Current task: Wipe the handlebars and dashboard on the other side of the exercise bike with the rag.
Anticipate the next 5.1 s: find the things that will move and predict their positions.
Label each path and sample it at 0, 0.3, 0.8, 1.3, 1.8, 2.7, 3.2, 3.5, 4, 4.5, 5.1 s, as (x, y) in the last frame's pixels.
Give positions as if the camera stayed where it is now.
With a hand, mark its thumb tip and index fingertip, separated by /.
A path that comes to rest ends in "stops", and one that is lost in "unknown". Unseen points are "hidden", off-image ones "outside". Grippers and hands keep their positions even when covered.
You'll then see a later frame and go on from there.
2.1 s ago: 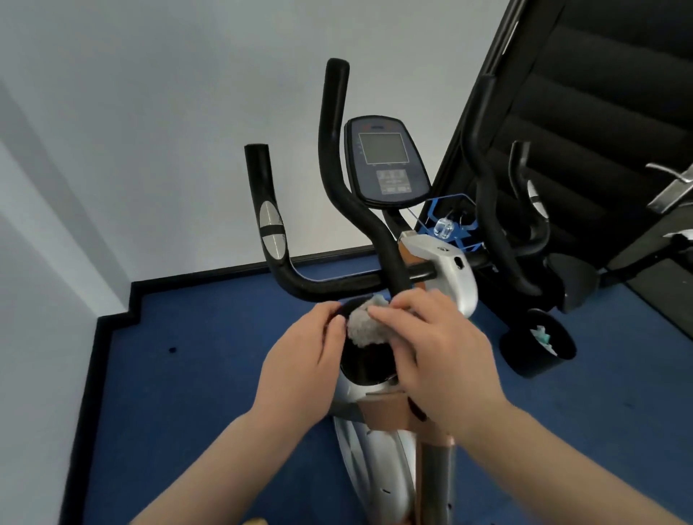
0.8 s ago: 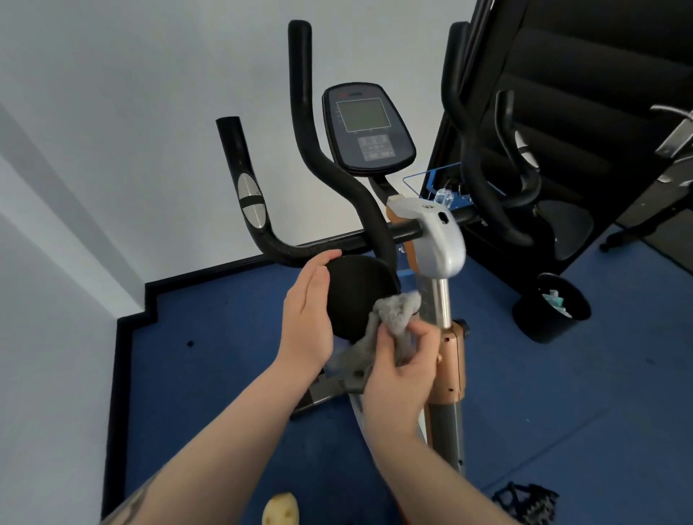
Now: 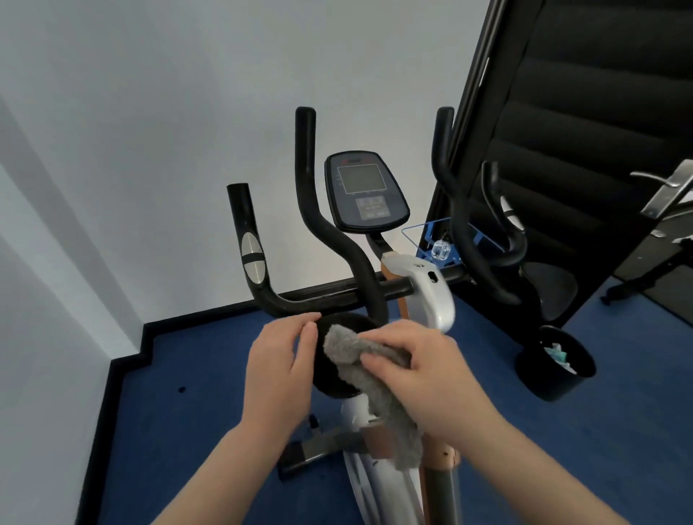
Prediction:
grey rag: (368, 373) (379, 304) (367, 271) (351, 260) (343, 250) (317, 228) (311, 204) (321, 106) (320, 140) (290, 121) (327, 206)
left hand: (310, 323)/(324, 309) (341, 290)/(343, 276) (344, 290)/(351, 275) (343, 291)/(354, 278) (334, 285)/(345, 273) (268, 189)/(261, 178) (265, 191)/(261, 180) stops
right hand: (361, 351)/(345, 340) (384, 300)/(381, 286) (362, 269)/(365, 258) (343, 243)/(340, 234) (337, 228)/(335, 219) (309, 214)/(307, 205) (308, 184)/(307, 173) (321, 99)/(312, 84) (324, 114)/(322, 101) (301, 116)/(287, 102) (302, 195)/(292, 196)

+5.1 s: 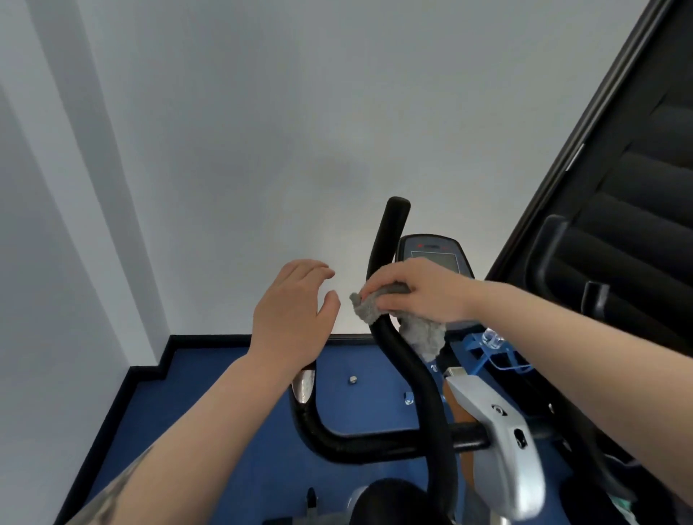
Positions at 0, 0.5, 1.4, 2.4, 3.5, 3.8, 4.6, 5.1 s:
grey rag: (401, 318) (378, 332) (460, 507) (474, 437) (463, 442) (540, 434) (400, 459) (362, 451)
left hand: (329, 288)/(332, 270) (328, 297)/(330, 274) (412, 438)/(412, 402) (406, 431)/(415, 425) (399, 429)/(411, 428) (402, 440)/(407, 406) (318, 463)/(313, 409) (306, 435)/(306, 387)
right hand: (375, 300)/(362, 295) (386, 334)/(368, 329) (457, 502)/(443, 477) (483, 424)/(463, 405) (462, 415)/(447, 407) (536, 381)/(527, 365) (375, 454)/(372, 441) (347, 466)/(333, 419)

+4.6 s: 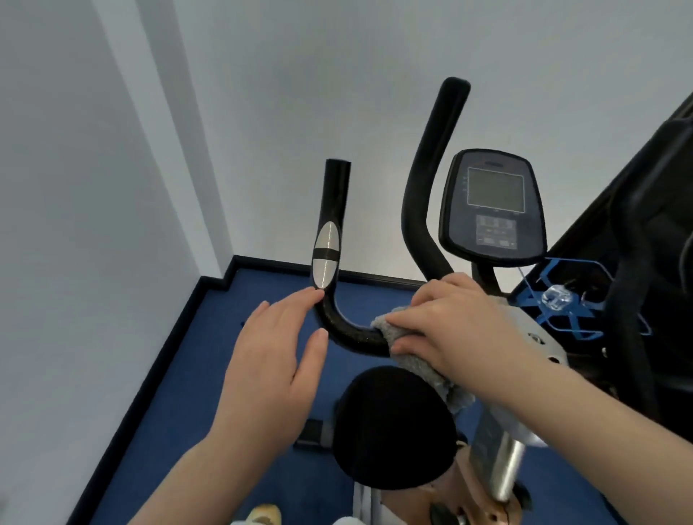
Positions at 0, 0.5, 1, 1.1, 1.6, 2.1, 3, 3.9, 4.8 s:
grey rag: (412, 355) (373, 340) (350, 339) (339, 334) (312, 287) (323, 227) (332, 215) (355, 337) (249, 408)
left hand: (324, 331)/(328, 289) (318, 309)/(325, 270) (303, 266)/(326, 241) (300, 265)/(326, 241) (317, 187)/(346, 162) (318, 154)/(354, 154) (313, 158)/(343, 152) (329, 269)/(357, 240) (200, 396)/(233, 349)
right hand: (386, 344)/(387, 336) (355, 347)/(350, 309) (340, 343)/(343, 289) (322, 325)/(334, 300) (312, 253)/(329, 255) (333, 190)/(333, 175) (328, 191)/(325, 210) (343, 338)/(346, 324) (247, 412)/(259, 371)

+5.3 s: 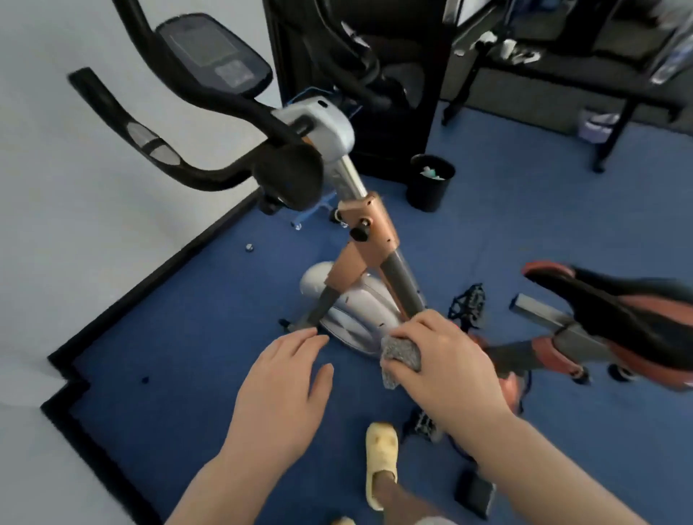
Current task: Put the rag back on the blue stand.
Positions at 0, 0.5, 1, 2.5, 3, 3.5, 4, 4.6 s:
grey rag: (398, 357) outside outside outside (586, 29) (480, 11) (390, 21) (329, 68)
left hand: (332, 358)/(331, 326) (643, 464)/(644, 423) outside (666, 111)/(648, 105) (550, 43)/(535, 40) (459, 21)/(448, 20) (367, 29)/(357, 30) (316, 72)/(310, 77)
right hand: (382, 357)/(387, 337) outside outside outside (584, 23)/(581, 20) (477, 8)/(473, 7) (387, 18)/(381, 18) (328, 67)/(323, 67)

